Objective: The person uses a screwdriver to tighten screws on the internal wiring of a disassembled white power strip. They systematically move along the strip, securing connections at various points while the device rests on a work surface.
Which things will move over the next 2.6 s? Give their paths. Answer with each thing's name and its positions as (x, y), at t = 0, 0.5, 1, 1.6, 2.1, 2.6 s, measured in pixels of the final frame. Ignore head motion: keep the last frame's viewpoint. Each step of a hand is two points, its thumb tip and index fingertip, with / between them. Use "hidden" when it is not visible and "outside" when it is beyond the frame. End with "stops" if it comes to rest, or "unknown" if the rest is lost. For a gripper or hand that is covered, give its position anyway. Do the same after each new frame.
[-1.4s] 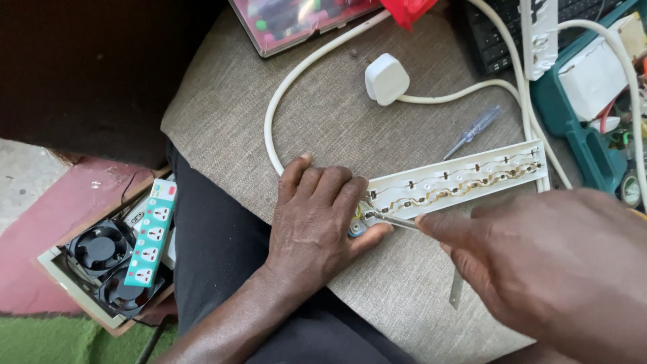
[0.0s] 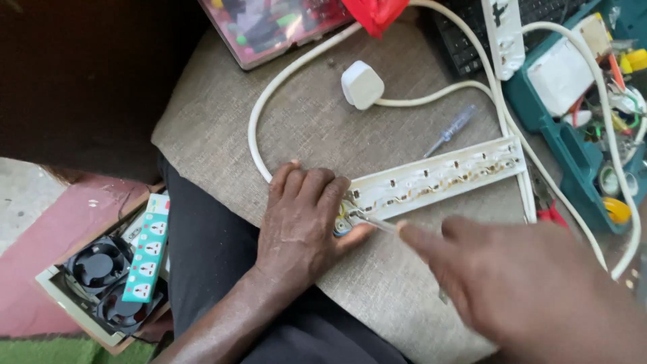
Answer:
metal-shaft screwdriver: (389, 227) (392, 247) (394, 235) (397, 227) (392, 238) (394, 228)
right hand: (438, 265)/(406, 227) (420, 290)/(405, 248) (435, 276)/(406, 238) (435, 256)/(407, 225) (432, 281)/(407, 242) (431, 258)/(406, 228)

